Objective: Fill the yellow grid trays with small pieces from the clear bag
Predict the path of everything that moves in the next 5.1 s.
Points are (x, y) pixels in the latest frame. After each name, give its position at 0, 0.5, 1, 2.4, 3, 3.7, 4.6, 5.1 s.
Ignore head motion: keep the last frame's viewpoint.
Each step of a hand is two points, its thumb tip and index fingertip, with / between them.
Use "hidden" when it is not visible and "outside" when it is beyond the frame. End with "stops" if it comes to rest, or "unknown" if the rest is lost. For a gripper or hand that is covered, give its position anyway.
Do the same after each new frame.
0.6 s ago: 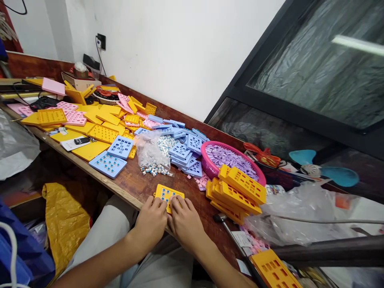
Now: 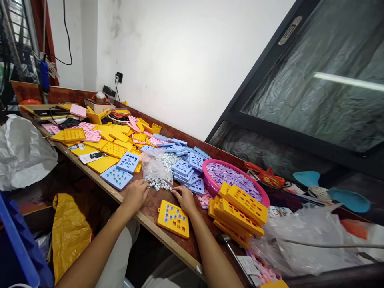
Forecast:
small blue and white piece: (172, 190) (180, 208) (179, 220) hidden hidden hidden hidden hidden
left hand: (148, 189)/(151, 188) (151, 189)/(151, 190) (178, 224)/(174, 223) (178, 222)/(174, 220) (177, 225)/(173, 223) (168, 197)/(169, 199) (183, 219)/(185, 220) (179, 226)/(181, 228)
right hand: (173, 190)/(172, 190) (179, 207)/(178, 205) (181, 222)/(178, 221) (172, 187)/(171, 187) (166, 187)/(164, 186) (182, 205)/(178, 202) (190, 208)/(187, 207) (184, 230)/(182, 230)

